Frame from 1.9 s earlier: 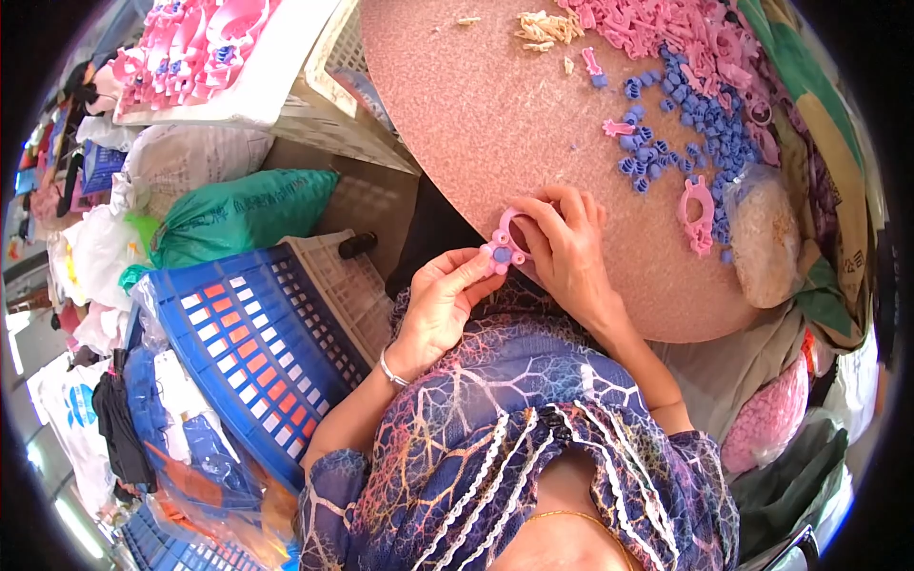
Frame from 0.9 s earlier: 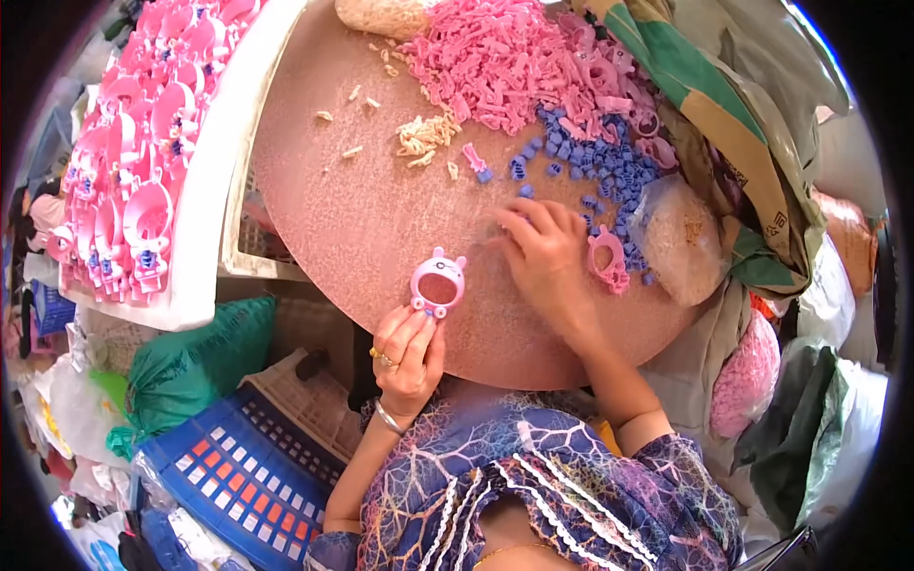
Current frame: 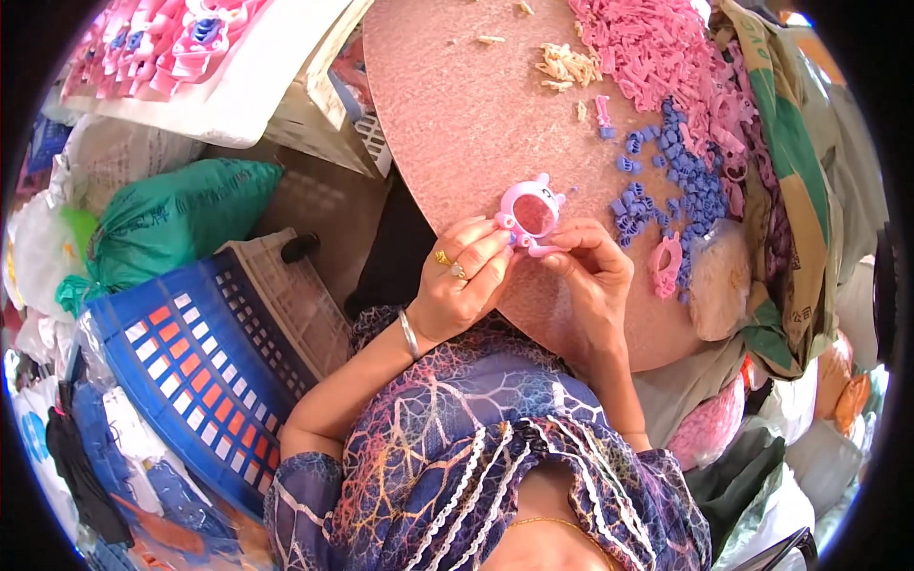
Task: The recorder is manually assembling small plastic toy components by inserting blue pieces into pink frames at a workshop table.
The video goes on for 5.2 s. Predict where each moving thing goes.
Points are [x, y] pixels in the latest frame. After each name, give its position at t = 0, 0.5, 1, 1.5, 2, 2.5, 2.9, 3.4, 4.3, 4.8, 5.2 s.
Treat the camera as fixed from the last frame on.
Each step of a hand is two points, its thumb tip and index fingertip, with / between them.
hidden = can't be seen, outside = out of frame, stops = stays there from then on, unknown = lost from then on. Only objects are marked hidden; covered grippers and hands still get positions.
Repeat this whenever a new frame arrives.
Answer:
pink bear-shaped toy frame: [530, 213] [532, 213] [534, 214] [533, 206] [526, 216] [523, 216] [532, 207] [532, 209] [536, 209] [529, 221] [503, 218]
small pink plastic clip: [543, 250] [542, 244] [544, 244] [539, 232] [537, 235] [533, 234] [546, 223] hidden hidden hidden hidden
small pink plastic clip: [603, 110] [603, 110] [603, 110] [603, 110] [603, 110] [603, 113] [568, 155] [525, 226] [510, 214] hidden hidden
small cream plastic pin: [581, 111] [581, 111] [581, 111] [581, 111] [581, 114] [579, 143] stops
right hand: [541, 259]/[551, 246] [545, 245]/[550, 229] [546, 246]/[550, 231] [540, 241]/[548, 224] [572, 132]/[588, 116] [591, 131]/[607, 116] [576, 152]/[566, 141] [534, 229]/[531, 213] [520, 213]/[528, 204] [518, 207]/[515, 205] [500, 171]/[495, 149]

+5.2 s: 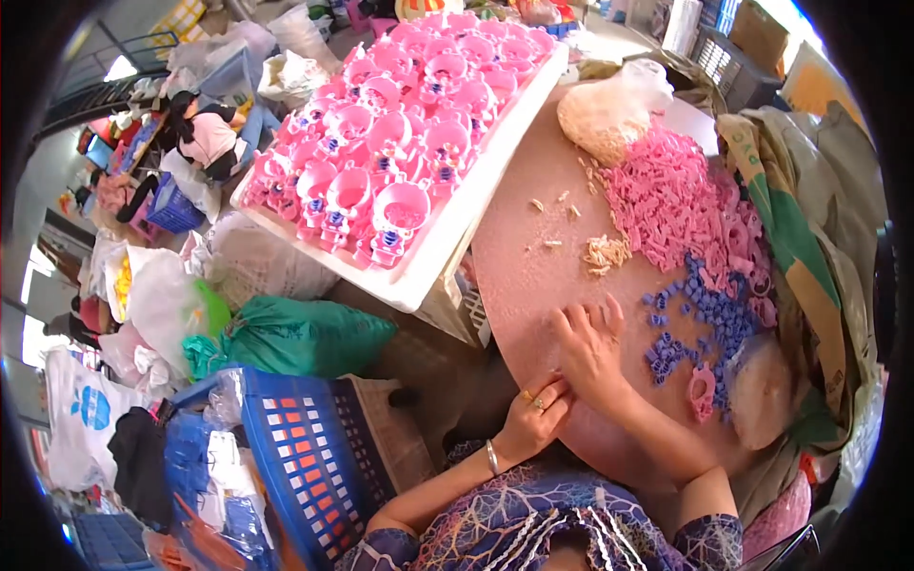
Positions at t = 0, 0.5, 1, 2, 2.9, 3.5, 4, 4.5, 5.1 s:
pink bear-shaped toy frame: [566, 368] [578, 358] [571, 331] [290, 124] hidden hidden hidden hidden hidden
pink bear-shaped toy frame: hidden hidden hidden hidden hidden hidden [604, 357] [584, 365] [592, 360]
small blue striped insert: hidden hidden hidden hidden hidden hidden hidden [653, 352] [581, 378]
left hand: [568, 402]/[571, 394] [562, 384]/[561, 375] [547, 347]/[542, 337] [273, 104]/[287, 120] [471, 286]/[474, 275] [572, 381]/[581, 360] [583, 368]/[585, 347] [597, 412]/[573, 360] [579, 397]/[566, 368]
right hand: [563, 334]/[559, 318] [641, 305]/[629, 294] [661, 313]/[648, 306] [644, 322]/[636, 318] [668, 321]/[677, 309] [733, 277]/[747, 251] [606, 400]/[605, 384] [644, 353]/[655, 343] [587, 388]/[591, 372]

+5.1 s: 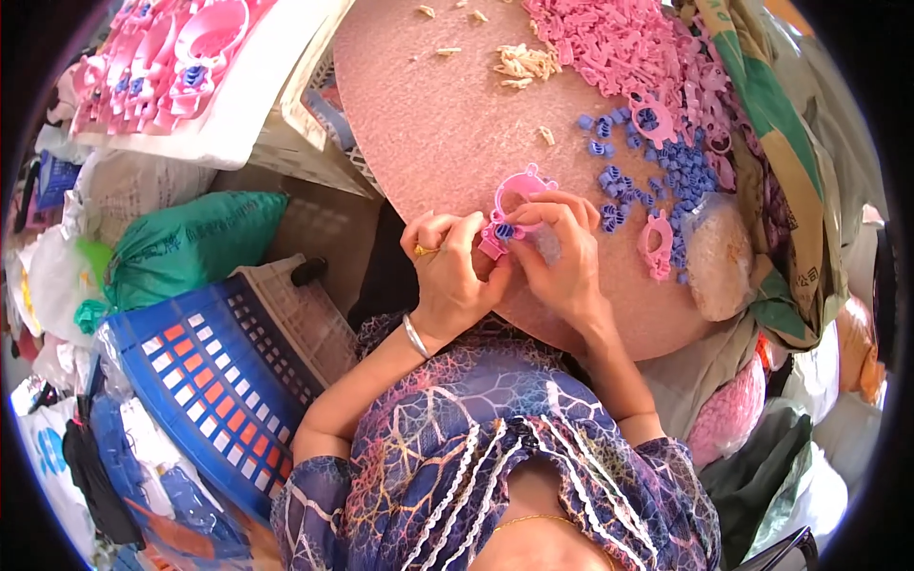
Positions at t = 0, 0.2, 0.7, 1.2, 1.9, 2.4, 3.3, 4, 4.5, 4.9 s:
pink bear-shaped toy frame: [517, 206] [516, 208] [517, 210] [517, 216] [519, 212] [518, 213] [525, 212] [536, 224] [528, 221] [518, 206]
small blue striped insert: [504, 230] [502, 234] [514, 225] [502, 234] [502, 235] [502, 237] [503, 239] [514, 251] [504, 245] [491, 224]
right hand: [513, 242]/[518, 222] [512, 246]/[516, 224] [516, 239]/[524, 215] [511, 249]/[512, 219] [523, 238]/[521, 231] [518, 243]/[515, 234] [516, 246]/[524, 232] [535, 258]/[530, 254] [538, 244]/[537, 237] [574, 217]/[574, 213]

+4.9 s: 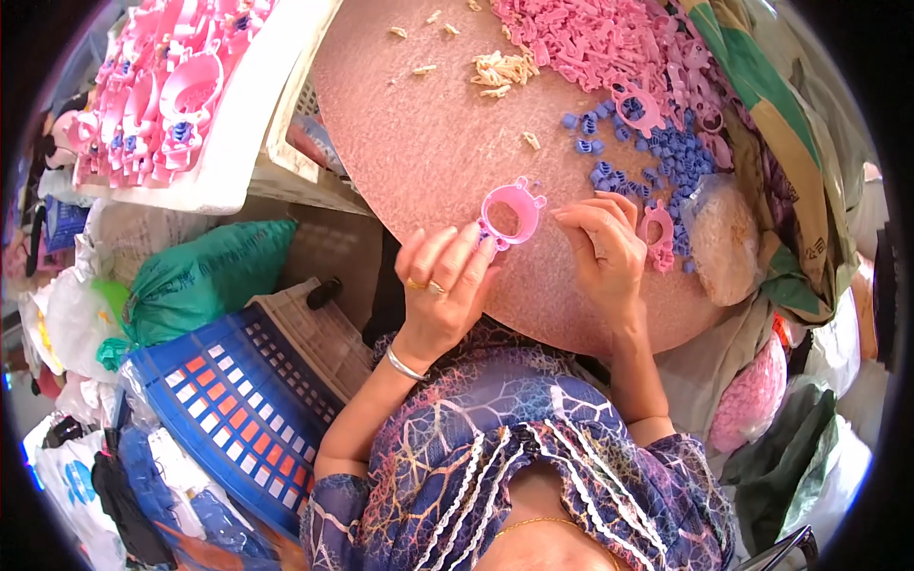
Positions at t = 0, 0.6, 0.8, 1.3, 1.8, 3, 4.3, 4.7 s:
pink bear-shaped toy frame: [508, 217] [500, 224] [504, 225] [509, 215] [509, 217] [507, 223] [479, 215] [479, 216]
small blue striped insert: [484, 238] [480, 247] [484, 248] [489, 237] [490, 241] [488, 244] [456, 240] [458, 239]
small cream plastic pin: [530, 140] [524, 146] [524, 171] [520, 244] [507, 251] hidden hidden hidden
left hand: [488, 268]/[488, 241] [488, 265]/[472, 228] [490, 264]/[475, 229] [493, 257]/[463, 224] [496, 259]/[472, 228] [499, 261]/[475, 230] [464, 260]/[423, 229] [464, 257]/[424, 226]
right hand: [565, 222]/[564, 218] [534, 156]/[533, 139] [541, 152]/[528, 133] [526, 245]/[530, 232] [512, 251]/[521, 232] [502, 236]/[498, 195] [743, 238]/[748, 225] [711, 243]/[710, 217]

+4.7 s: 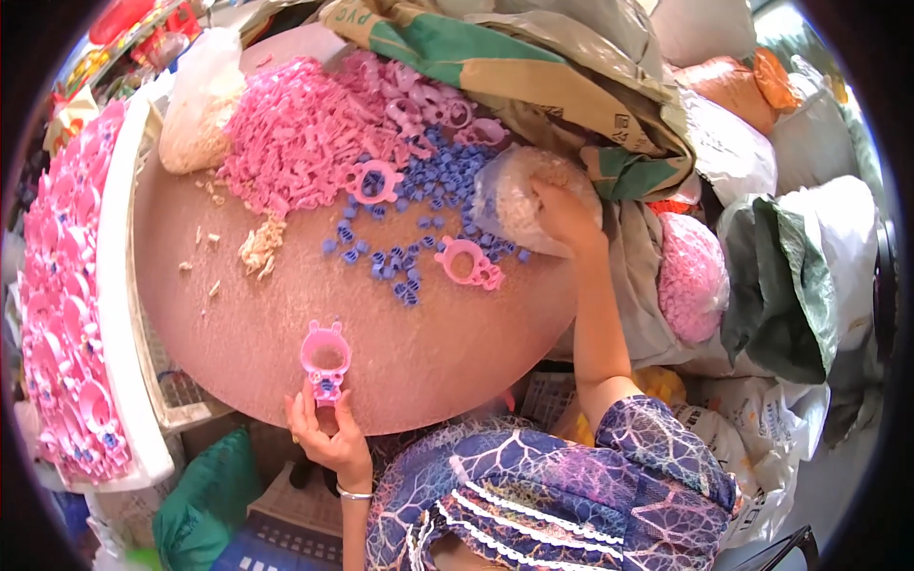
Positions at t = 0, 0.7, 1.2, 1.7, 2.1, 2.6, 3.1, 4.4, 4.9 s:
pink bear-shaped toy frame: [467, 264] [467, 264] [467, 264] [467, 264] [437, 239] [406, 232] [363, 218] [376, 219] [376, 219]
handful of cream plastic pins: hidden hidden [539, 176] [546, 192] [559, 190] [552, 237] [439, 285] [441, 267] [433, 253]
pile of blue plastic inserts: [433, 197] [433, 197] [433, 197] [433, 197] [424, 193] [423, 194] [432, 178] [430, 196] [430, 196]
left hand: [343, 393]/[297, 393] [343, 392]/[300, 392] [344, 396]/[303, 385] [512, 336]/[522, 320] [492, 269]/[502, 251] [497, 272]/[507, 252] [432, 239]/[436, 219] [386, 420]/[382, 405] [410, 394]/[409, 369]
right hand: [543, 207]/[527, 187] [531, 205]/[514, 172] [532, 196]/[521, 166] [548, 170]/[541, 155] [571, 163]/[561, 161] [565, 208]/[539, 206] [435, 290]/[430, 274] [467, 261]/[455, 255] [444, 285]/[423, 268]

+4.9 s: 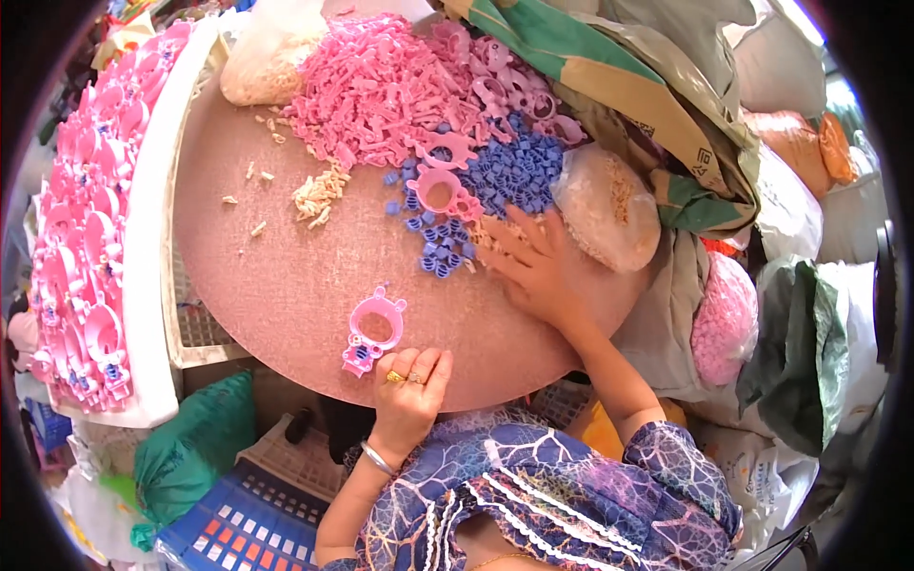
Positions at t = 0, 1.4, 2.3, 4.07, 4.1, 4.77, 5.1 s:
pink bear-shaped toy frame: [374, 328] [395, 324] stops
small blue striped insert: [363, 353] [382, 349] [384, 352] stops
left hand: [442, 378]/[447, 353] [403, 350]/[364, 326] [407, 351]/[373, 340] [408, 351]/[372, 340] stops
right hand: [496, 275]/[480, 253] [440, 326]/[433, 316] [427, 344]/[398, 321] [421, 345]/[389, 335] [422, 343]/[392, 331] [419, 344]/[400, 320] [417, 349]/[407, 341]

